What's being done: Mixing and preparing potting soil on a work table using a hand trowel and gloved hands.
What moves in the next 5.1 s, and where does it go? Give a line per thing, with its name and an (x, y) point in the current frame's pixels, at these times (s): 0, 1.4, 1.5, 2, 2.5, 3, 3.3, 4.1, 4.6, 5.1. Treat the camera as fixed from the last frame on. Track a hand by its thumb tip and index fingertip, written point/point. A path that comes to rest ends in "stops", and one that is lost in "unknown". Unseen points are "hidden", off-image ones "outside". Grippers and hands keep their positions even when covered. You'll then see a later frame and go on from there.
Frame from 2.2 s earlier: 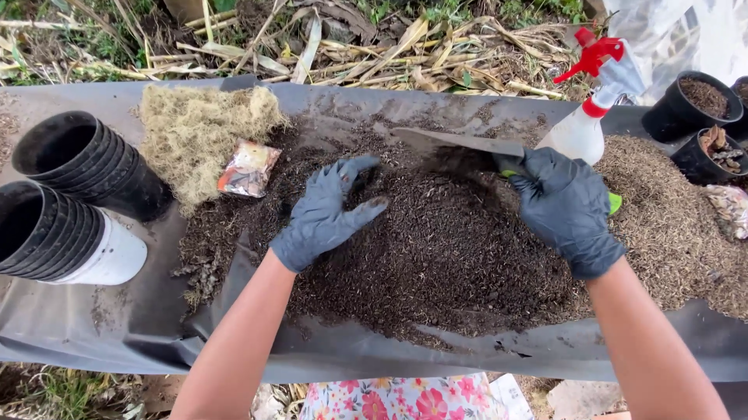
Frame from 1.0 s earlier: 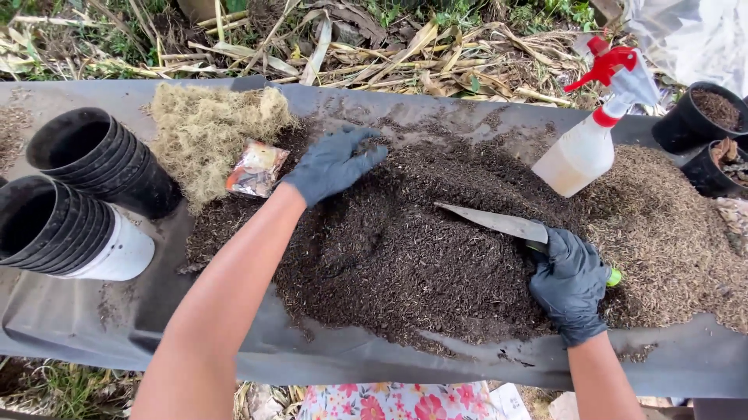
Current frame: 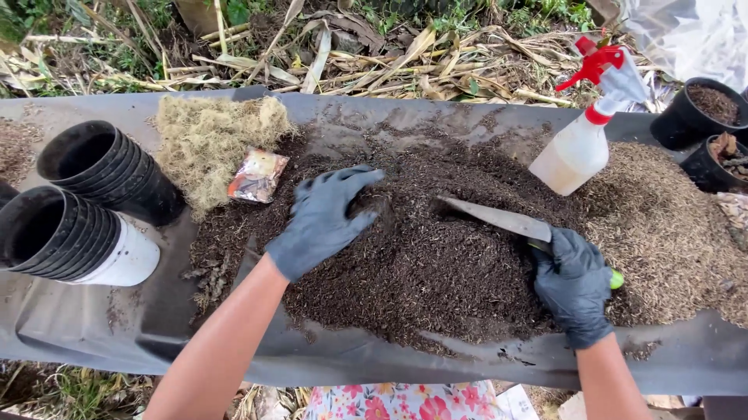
metal hand trowel with green-tipped handle: (532, 232) (452, 335) (445, 320) (480, 288) (406, 293) (540, 216) (524, 218) (529, 216) (454, 228) (513, 232)
pile of dark potting soil: (427, 243) (413, 232) (413, 235) (405, 236) (406, 234) (396, 239) (398, 240) (411, 234) (413, 240) (399, 237)
left hand: (378, 206)/(388, 179) (283, 229)/(284, 196) (279, 230)/(283, 196) (272, 235)/(283, 196) (243, 242)/(255, 192) (296, 234)/(253, 211) (296, 212)/(278, 192) (346, 169)/(367, 164) (385, 220)/(369, 160) (349, 218)/(359, 186)
right hand: (537, 242)/(542, 232) (478, 360)/(450, 313) (454, 344)/(443, 296) (492, 295)/(487, 278) (424, 303)/(413, 271) (537, 222)/(548, 224) (521, 220)/(531, 219) (529, 224)/(532, 217) (475, 238)/(486, 213) (529, 249)/(517, 219)

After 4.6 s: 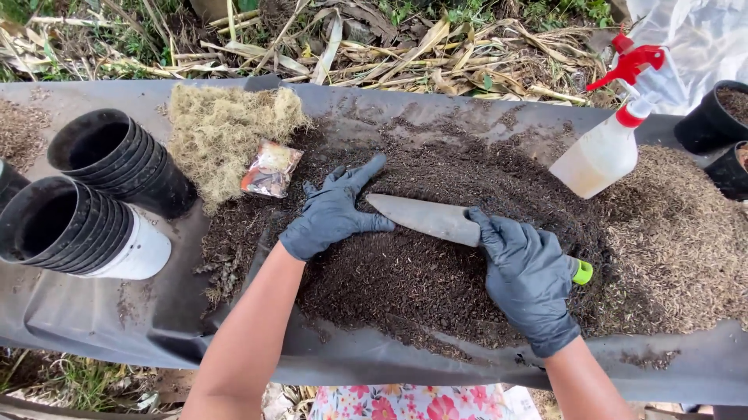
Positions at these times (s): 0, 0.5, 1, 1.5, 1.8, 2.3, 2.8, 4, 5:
metal hand trowel with green-tipped handle: (476, 231) (536, 236) (569, 221) (581, 225) (581, 225) (581, 225) (581, 225) (610, 226) (575, 205)
pile of dark potting soil: (435, 243) (420, 239) (425, 240) (425, 240) (433, 239) stops
left hand: (404, 220)/(387, 156) (366, 217)/(378, 184) (379, 199)/(386, 170) (379, 199)/(385, 171) (380, 198)/(386, 171) (381, 196)/(386, 169) (382, 198)/(387, 170) (376, 233)/(396, 192) (378, 233)/(396, 195)
right hand: (497, 242)/(509, 216) (551, 254)/(540, 223) (567, 222)/(588, 238) (452, 288)/(441, 260) (405, 338)/(383, 331) (421, 244)/(411, 247) (466, 197)/(458, 190) (602, 226)/(649, 188) (568, 217)/(581, 211)

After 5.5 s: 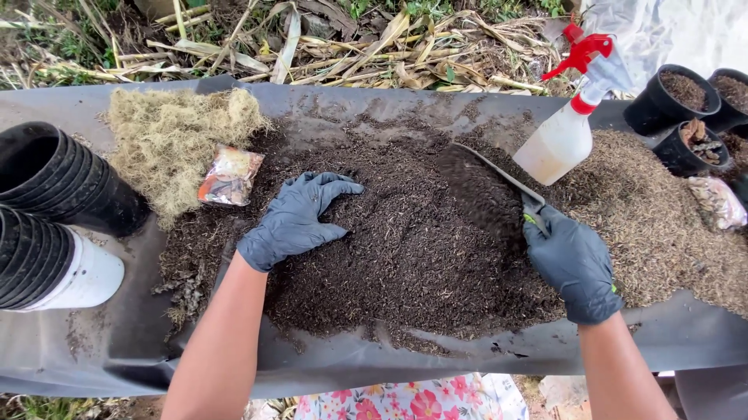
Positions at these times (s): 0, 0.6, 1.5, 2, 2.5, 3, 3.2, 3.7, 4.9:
metal hand trowel with green-tipped handle: (532, 207) (455, 195) (482, 166) (456, 145) (430, 157) (548, 191) (585, 226) (579, 219) (591, 243)
pile of dark potting soil: (409, 233) (405, 239) (406, 235) (401, 240) (398, 246) (402, 243) (403, 241) (407, 244) (409, 240)
left hand: (342, 234)/(364, 191) (336, 185)/(344, 149) (322, 171)/(330, 153) (292, 157)/(319, 157) (308, 169)/(314, 149) (333, 190)/(327, 158) (330, 200)/(321, 163) (325, 216)/(313, 175) (344, 213)/(338, 172)
right hand: (528, 221)/(529, 206) (481, 208)/(444, 178) (480, 172)/(484, 161) (456, 154)/(458, 145) (435, 173)/(427, 155) (544, 194)/(550, 184) (582, 233)/(596, 230) (585, 228)/(594, 233) (585, 245)/(594, 256)

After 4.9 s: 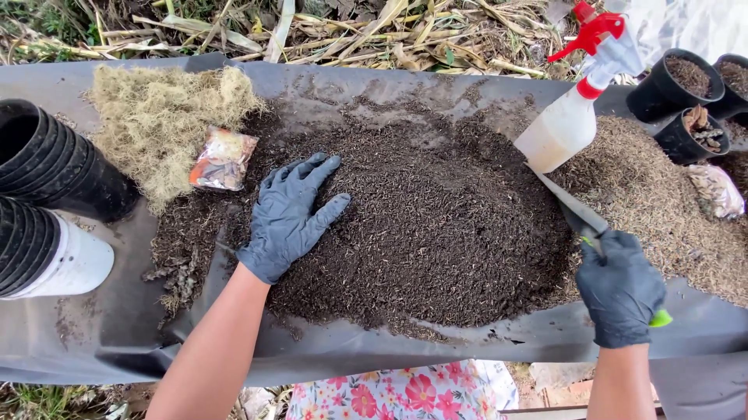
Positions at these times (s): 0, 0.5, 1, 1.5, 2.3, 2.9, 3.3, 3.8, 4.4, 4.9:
metal hand trowel with green-tipped handle: (590, 232) (569, 187) (533, 181) stops
left hand: (344, 199)/(337, 156) (343, 199)/(337, 158) (344, 200)/(339, 159) (347, 200)/(340, 159) (384, 227)/(373, 157) (380, 174)/(369, 145) (375, 178)/(370, 151) (362, 186)/(360, 148) (358, 158)/(355, 132) (366, 177)/(360, 136)
right hand: (584, 234)/(592, 245) (560, 197)/(580, 203) (535, 184)/(551, 176) (471, 297)/(519, 215) (449, 202)/(435, 170) (441, 171)/(452, 147) (444, 179)/(446, 155) (446, 181)/(446, 157) (450, 192)/(448, 165) (448, 185)/(447, 163)

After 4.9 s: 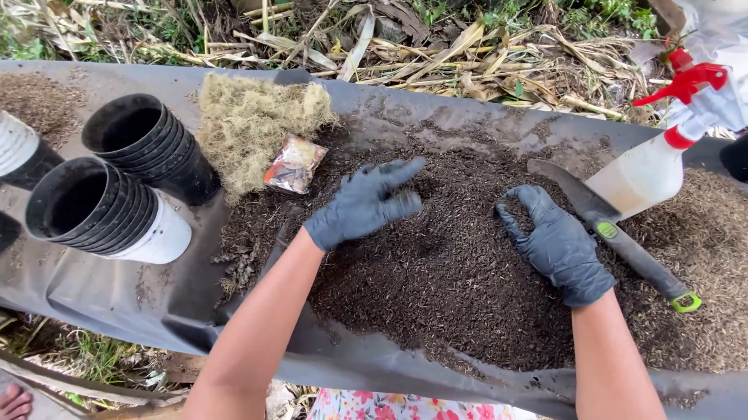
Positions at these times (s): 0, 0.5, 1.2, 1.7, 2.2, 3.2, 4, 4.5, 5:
left hand: (424, 200)/(423, 160) (405, 219)/(412, 177) (406, 261)/(371, 182) (437, 224)/(436, 169) (412, 219)/(420, 192) (426, 223)/(431, 186) (423, 223)/(430, 185) (421, 222)/(430, 186) (408, 206)/(419, 186)
right hand: (504, 219)/(506, 197) (499, 222)/(507, 194) (497, 211)/(505, 191) (502, 225)/(501, 197) (479, 232)/(477, 191) (484, 303)/(463, 282) (482, 245)/(455, 228) (402, 328)/(386, 307) (456, 231)/(455, 192)

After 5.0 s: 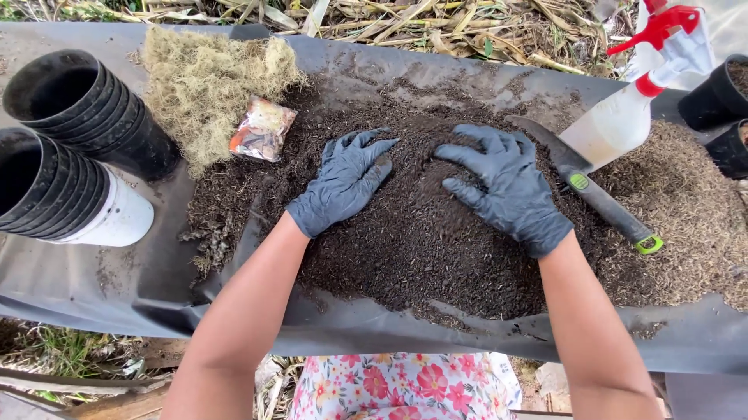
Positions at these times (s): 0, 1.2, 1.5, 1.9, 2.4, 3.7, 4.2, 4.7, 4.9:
left hand: (388, 166)/(398, 144) (390, 172)/(377, 150) (390, 180)/(390, 139) (443, 175)/(438, 106) (400, 185)/(404, 153) (376, 277)/(316, 179) (379, 212)/(354, 122) (380, 131)/(384, 117) (421, 177)/(426, 136)
right hand: (438, 188)/(435, 148) (452, 183)/(450, 166) (464, 184)/(454, 163) (465, 187)/(467, 136) (455, 183)/(447, 165) (452, 183)/(448, 165) (455, 182)/(449, 166) (455, 182)/(447, 164) (457, 177)/(447, 162)

